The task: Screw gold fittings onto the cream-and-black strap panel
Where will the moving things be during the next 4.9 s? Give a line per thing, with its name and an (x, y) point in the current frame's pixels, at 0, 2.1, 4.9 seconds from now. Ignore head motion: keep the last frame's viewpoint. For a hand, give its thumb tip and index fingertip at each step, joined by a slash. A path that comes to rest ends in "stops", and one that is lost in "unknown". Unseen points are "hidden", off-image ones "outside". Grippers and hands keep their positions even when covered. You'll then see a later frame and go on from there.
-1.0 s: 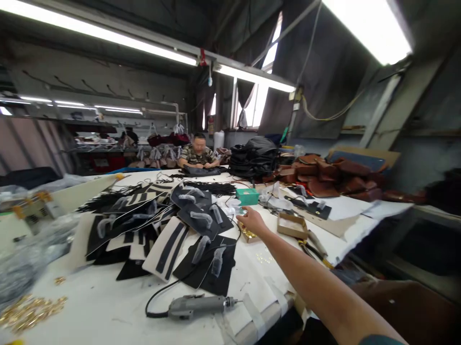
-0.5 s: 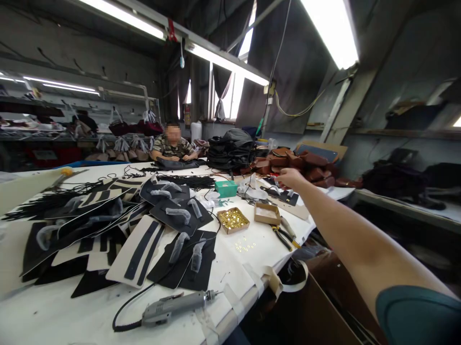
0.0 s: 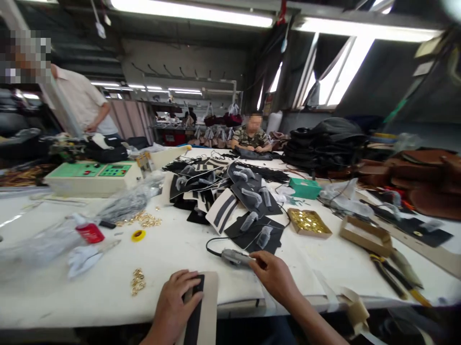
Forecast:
grey electric screwdriver: (241, 260) (246, 248) (204, 263)
left hand: (201, 292)/(202, 282) (203, 296)/(202, 280) (211, 293)/(205, 276)
right hand: (254, 263)/(251, 263) (244, 246)/(244, 246) unknown

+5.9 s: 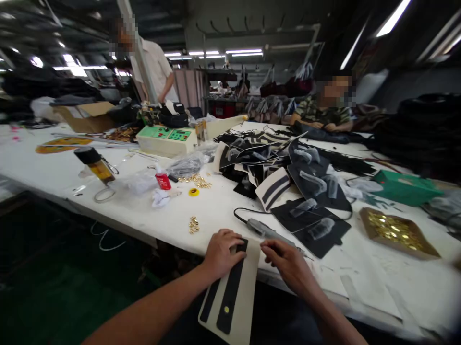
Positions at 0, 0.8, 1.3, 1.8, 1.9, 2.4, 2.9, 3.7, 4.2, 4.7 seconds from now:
grey electric screwdriver: (272, 235) (272, 235) (272, 235) (272, 235) (272, 235) (272, 235) (272, 235) (268, 216) (258, 215) hidden
right hand: (263, 245)/(261, 249) (243, 243)/(241, 248) (243, 242)/(245, 249) (244, 244)/(247, 246) (245, 243)/(247, 245) (244, 246)/(244, 248) (244, 240)/(244, 248) (260, 211)/(262, 217) (240, 215)/(246, 222) unknown

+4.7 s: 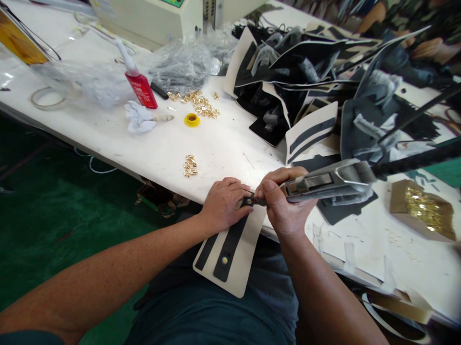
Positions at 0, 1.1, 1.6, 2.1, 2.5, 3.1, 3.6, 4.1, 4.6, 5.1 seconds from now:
grey electric screwdriver: hidden (273, 193) (271, 186) (299, 185) (292, 182) (274, 180) (315, 158) (292, 190) stops
cream-and-black strap panel: (229, 246) (234, 256) (234, 252) (235, 248) (234, 248) (235, 246) (236, 243) (236, 244) (235, 241) (248, 245)

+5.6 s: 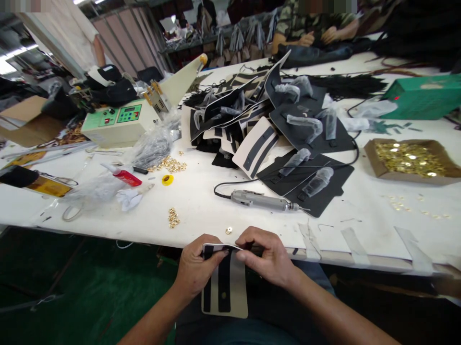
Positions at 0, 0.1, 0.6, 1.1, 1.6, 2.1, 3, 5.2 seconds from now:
cream-and-black strap panel: (225, 279) (224, 281) (213, 282) (195, 317) outside outside outside (220, 293)
small gold fitting: (229, 230) (229, 230) (224, 232) (197, 296) (196, 327) (208, 329) (217, 341) hidden
left hand: (224, 250)/(222, 251) (224, 253)/(222, 256) (205, 285)/(202, 292) (184, 314)/(184, 325) outside outside outside unknown
right hand: (237, 248)/(238, 248) (241, 231)/(237, 236) (228, 232)/(226, 232) (204, 300)/(196, 299) (205, 323)/(196, 327) (219, 322)/(210, 331) (223, 337)/outside (228, 271)/(235, 263)

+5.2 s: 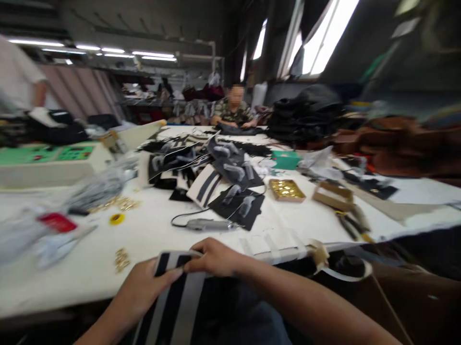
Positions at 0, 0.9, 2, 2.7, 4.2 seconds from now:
grey electric screwdriver: (211, 225) (211, 225) (211, 225) (211, 225) (178, 212)
cream-and-black strap panel: (175, 302) (157, 305) (158, 302) (164, 304) (165, 309)
right hand: (182, 278)/(188, 273) (173, 254)/(176, 256) (175, 253)/(179, 251) (175, 248)/(179, 246) (149, 229)/(159, 232)

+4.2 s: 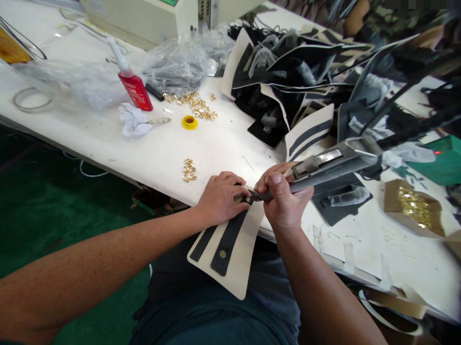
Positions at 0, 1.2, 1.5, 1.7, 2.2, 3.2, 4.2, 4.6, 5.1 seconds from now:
grey electric screwdriver: (321, 170) (296, 174) (302, 171) (300, 172) (292, 173) (296, 191) stops
cream-and-black strap panel: (227, 245) (226, 244) (228, 243) (228, 244) (228, 242) (269, 261) (321, 267) (313, 310) (320, 297)
small gold fitting: hidden hidden hidden hidden hidden hidden (328, 250) (382, 293) (338, 260)
left hand: (247, 204)/(249, 197) (249, 203)/(246, 196) (247, 204)/(247, 196) (248, 204)/(246, 197) (248, 206)/(248, 196) (295, 232)/(272, 199) (320, 286)/(298, 248) (326, 252)/(309, 229) (348, 267)/(332, 242)
right hand: (270, 172)/(271, 182) (251, 180)/(258, 186) (254, 181)/(257, 189) (250, 178)/(259, 189) (257, 185)/(260, 192) (288, 246)/(294, 222) (325, 319)/(329, 311) (385, 309)/(395, 300) (336, 264)/(334, 262)

